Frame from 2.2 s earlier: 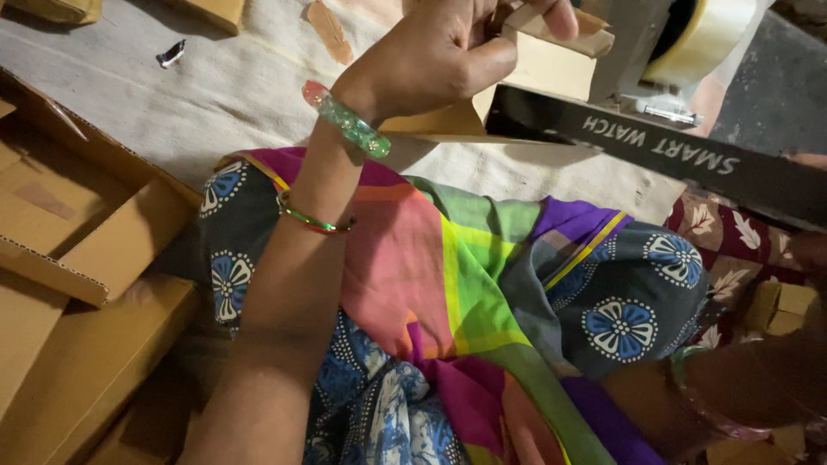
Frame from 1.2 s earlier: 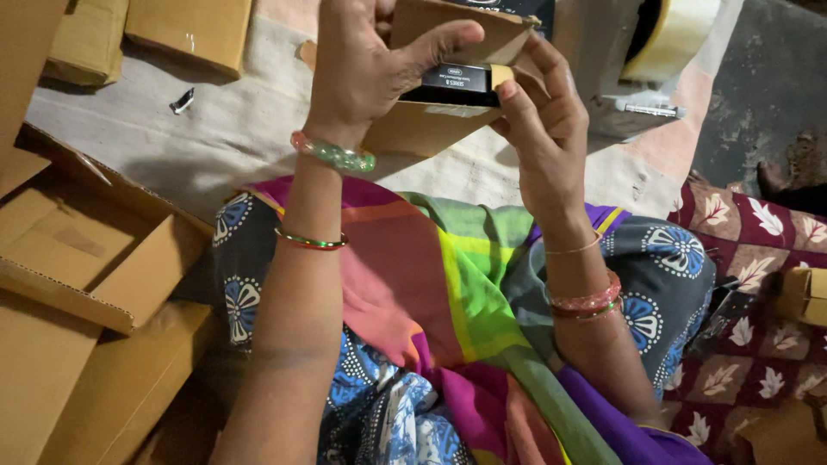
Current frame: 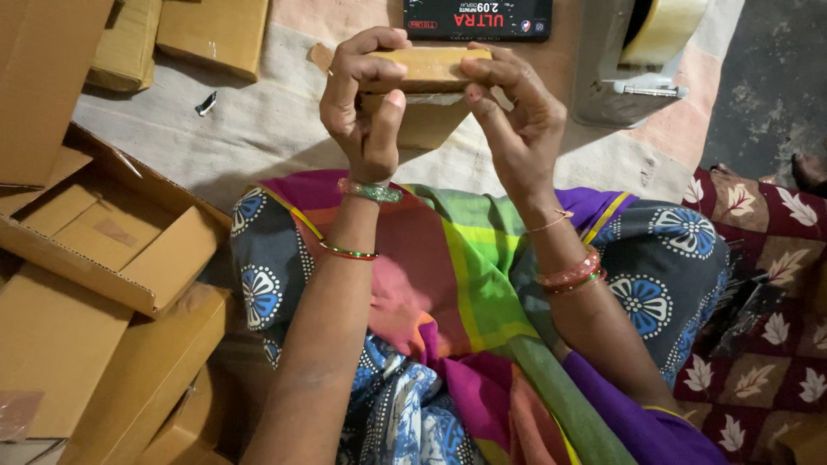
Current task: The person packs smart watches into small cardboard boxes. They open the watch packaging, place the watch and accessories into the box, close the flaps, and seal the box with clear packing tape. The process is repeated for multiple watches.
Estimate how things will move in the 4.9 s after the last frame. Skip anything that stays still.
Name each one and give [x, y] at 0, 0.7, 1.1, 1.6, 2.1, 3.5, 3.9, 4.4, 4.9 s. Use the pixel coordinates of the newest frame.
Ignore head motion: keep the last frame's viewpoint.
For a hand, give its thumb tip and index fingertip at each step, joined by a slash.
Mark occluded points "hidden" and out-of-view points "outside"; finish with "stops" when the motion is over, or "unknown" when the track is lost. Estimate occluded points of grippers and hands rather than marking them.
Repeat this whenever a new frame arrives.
small brown cardboard box: [424, 90] [419, 105] [414, 105] [407, 108] [414, 100] [439, 83] [448, 85] [428, 85] [422, 86]
left hand: [400, 93]/[397, 73] [426, 84]/[396, 95] [408, 82]/[380, 94] [396, 75]/[368, 86] [407, 66]/[384, 69] [486, 104]/[469, 64] [469, 93]/[455, 67] [439, 55]/[412, 56] [403, 49]/[393, 41]
right hand: [466, 96]/[470, 70] [457, 126]/[460, 95] [626, 89]/[667, 66] [654, 85]/[645, 85] [626, 120]/[623, 131] [489, 87]/[490, 83] [481, 86]/[562, 28] [456, 108]/[475, 68] [446, 107]/[434, 63]

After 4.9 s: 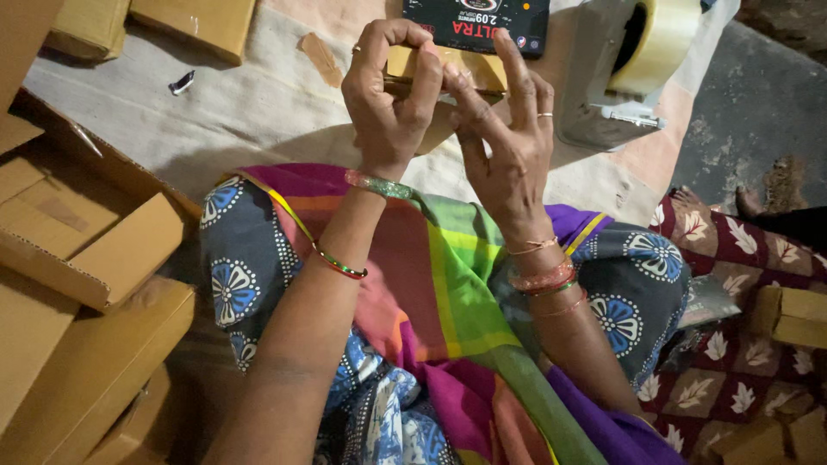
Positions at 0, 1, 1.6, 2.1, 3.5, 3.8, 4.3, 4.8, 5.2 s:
small brown cardboard box: [442, 88] [492, 80] [462, 100] [443, 124] [455, 149] [427, 147] [459, 143] [431, 160] [428, 159]
left hand: [428, 48]/[417, 39] [391, 56]/[349, 42] [408, 88]/[403, 67] [379, 99]/[364, 88] [363, 125]/[374, 115] [360, 123]/[346, 107] [307, 99]/[334, 74] [344, 102]/[355, 94] [349, 108]/[350, 100]
right hand: [462, 112]/[460, 66] [561, 101]/[567, 95] [515, 125]/[534, 92] [502, 159]/[517, 116] [397, 172]/[414, 118] [471, 150]/[517, 110] [603, 126]/[550, 98] [383, 189]/[390, 138] [423, 164]/[451, 116]

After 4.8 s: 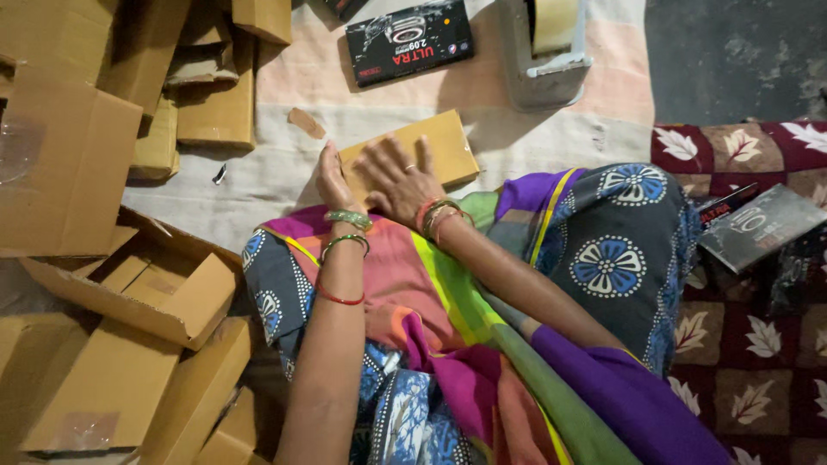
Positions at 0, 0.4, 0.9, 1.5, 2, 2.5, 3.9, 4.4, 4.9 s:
small brown cardboard box: [407, 159] [405, 159] [406, 159] [398, 120] [409, 121] [401, 122] [634, 79] [763, 290] hidden
left hand: [326, 142]/[337, 134] [333, 145]/[339, 140] [343, 147]/[331, 146] [286, 137]/[308, 116] [338, 141]/[348, 137] [350, 142]/[347, 136] [325, 141]/[344, 137] [316, 137]/[333, 124] [305, 116]/[317, 108]
right hand: [373, 192]/[366, 154] [396, 163]/[405, 120] [447, 134]/[472, 97] [505, 86]/[486, 68] [392, 169]/[390, 129] [424, 118]/[440, 80] [658, 56]/[705, 43] [756, 136]/[819, 118] unknown

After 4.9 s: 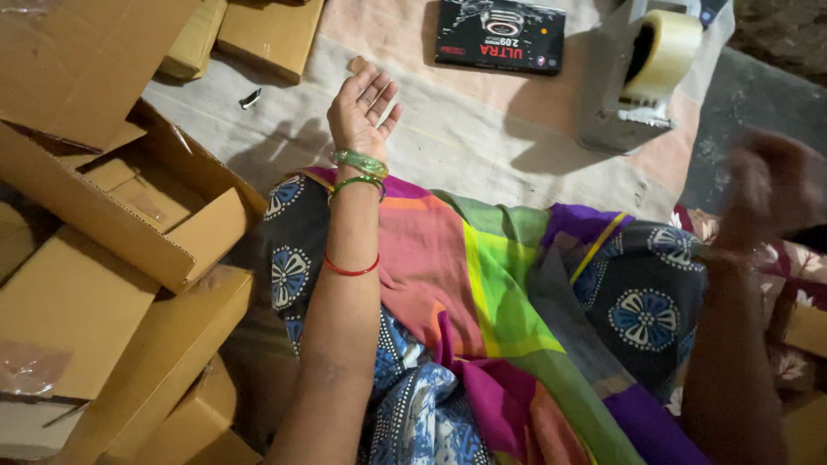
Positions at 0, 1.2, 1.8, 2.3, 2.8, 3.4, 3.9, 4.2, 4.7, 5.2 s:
black smart watch box lid: [500, 35] [475, 120] [484, 105] [489, 102] [485, 103] [483, 103] [503, 97] [524, 87] [525, 96] [533, 89]
white tray with watch and accessories: hidden hidden hidden hidden hidden [470, 109] [469, 110] [458, 107] [437, 87] [458, 87]
left hand: [360, 73]/[370, 69] [444, 115]/[445, 110] [477, 113]/[473, 93] [475, 113]/[469, 88] [472, 114]/[471, 94] [468, 115]/[468, 89] [447, 108]/[443, 101] [439, 104]/[430, 95] [413, 82]/[402, 66] [435, 84]/[425, 63]

